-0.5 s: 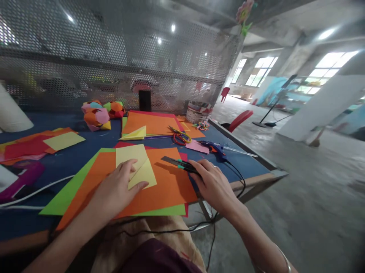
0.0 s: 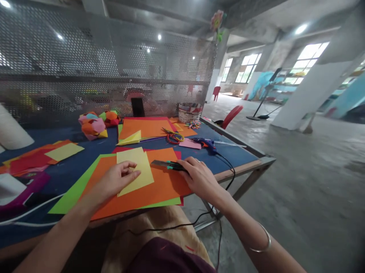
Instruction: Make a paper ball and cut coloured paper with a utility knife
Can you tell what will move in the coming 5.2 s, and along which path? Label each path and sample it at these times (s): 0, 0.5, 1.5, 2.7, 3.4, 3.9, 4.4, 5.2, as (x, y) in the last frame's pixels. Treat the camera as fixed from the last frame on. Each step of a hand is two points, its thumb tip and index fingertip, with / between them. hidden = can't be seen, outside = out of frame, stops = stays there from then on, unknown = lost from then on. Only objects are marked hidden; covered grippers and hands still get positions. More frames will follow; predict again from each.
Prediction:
green and black utility knife: (177, 166) (176, 180) (188, 193) (186, 199) (180, 199) (176, 202) (170, 202) (164, 203)
pale yellow paper sheet: (134, 167) (138, 169) (146, 173) stops
pale yellow paper triangle: (140, 178) (144, 181) (152, 186) stops
right hand: (182, 172)/(176, 165) (186, 183)/(176, 177) (195, 202)/(185, 188) (190, 208)/(180, 196) (188, 210)/(176, 197) (186, 213)/(172, 197) (178, 213)/(168, 198) (175, 214)/(162, 198)

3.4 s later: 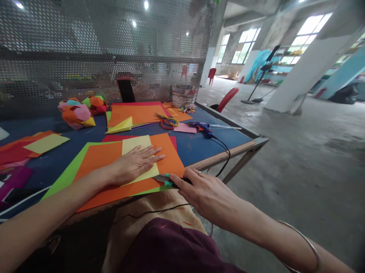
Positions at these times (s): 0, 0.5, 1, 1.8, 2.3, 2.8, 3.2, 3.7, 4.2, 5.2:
green and black utility knife: (176, 181) (171, 184) (165, 185) (159, 186) (155, 187) (151, 190) (152, 203) (185, 135) (188, 138) hidden
pale yellow paper triangle: (148, 172) (148, 172) (148, 172) (148, 172) (148, 172) (148, 172) (148, 172) (148, 172) (140, 152) (119, 120)
left hand: (154, 164)/(163, 158) (155, 163)/(164, 158) (155, 163)/(164, 158) (155, 164)/(163, 158) (155, 164)/(163, 158) (155, 164)/(164, 158) (154, 165)/(163, 157) (149, 171)/(137, 165) (144, 161)/(143, 160) (130, 179)/(129, 166)
right hand: (184, 191)/(171, 180) (182, 193)/(167, 180) (174, 194)/(163, 181) (171, 195)/(157, 182) (168, 196)/(153, 185) (165, 198)/(147, 186) (163, 210)/(146, 195) (189, 139)/(185, 132) (146, 150)/(150, 153) (138, 143)/(133, 138)

